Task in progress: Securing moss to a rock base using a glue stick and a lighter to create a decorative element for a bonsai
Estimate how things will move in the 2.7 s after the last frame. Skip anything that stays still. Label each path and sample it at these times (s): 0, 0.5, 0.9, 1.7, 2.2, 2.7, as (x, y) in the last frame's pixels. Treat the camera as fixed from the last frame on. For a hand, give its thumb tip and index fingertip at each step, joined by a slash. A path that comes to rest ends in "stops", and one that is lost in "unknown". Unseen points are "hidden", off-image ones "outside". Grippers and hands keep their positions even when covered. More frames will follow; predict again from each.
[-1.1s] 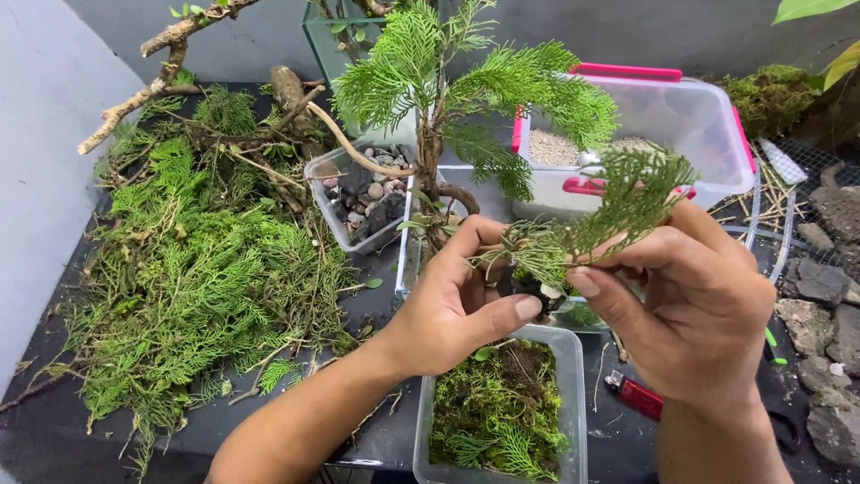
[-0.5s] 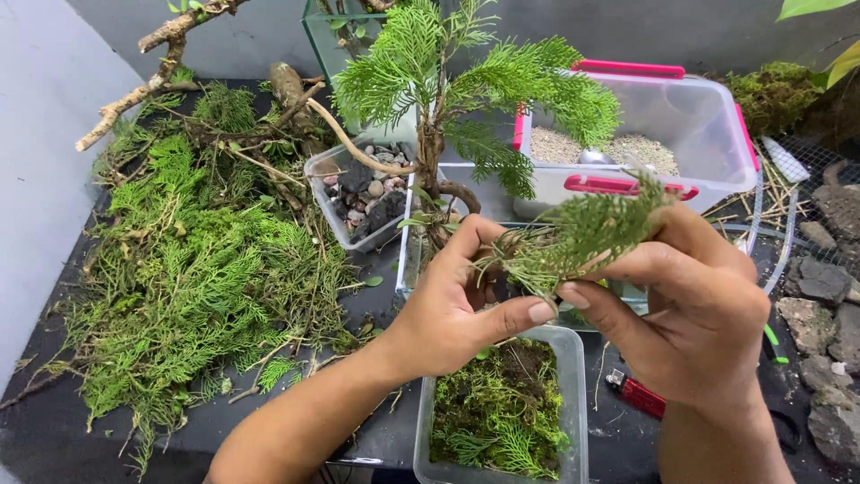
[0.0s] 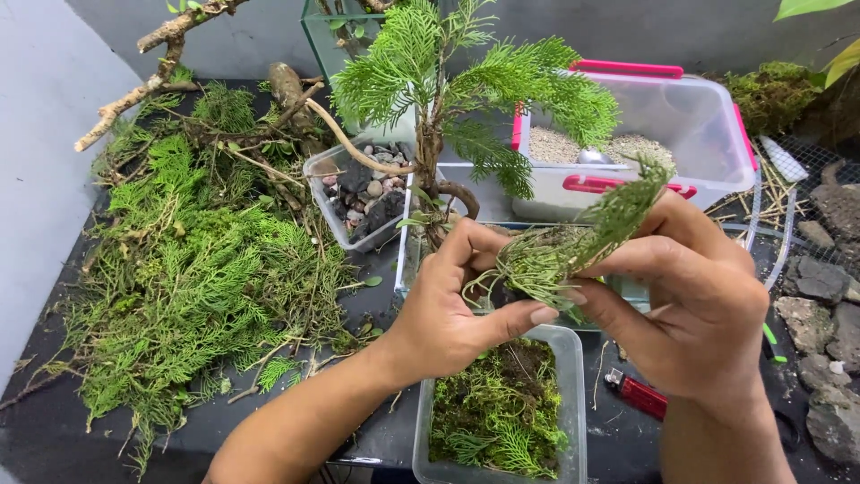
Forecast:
green conifer sprig: (585, 239) (584, 242) (598, 244) (641, 254) (657, 256) (602, 197)
small dark moss-covered rock: (516, 276) (515, 273) (519, 268) (505, 257) (504, 257) (491, 250)
left hand: (544, 311)/(515, 258) (543, 314)/(513, 261) (528, 313)/(506, 252) (508, 299)/(479, 248) (504, 299)/(478, 250) (513, 278)/(473, 226)
right hand: (566, 283)/(583, 258) (562, 284)/(585, 259) (564, 290)/(582, 249) (560, 274)/(581, 245) (554, 258)/(565, 241) (543, 254)/(549, 239)

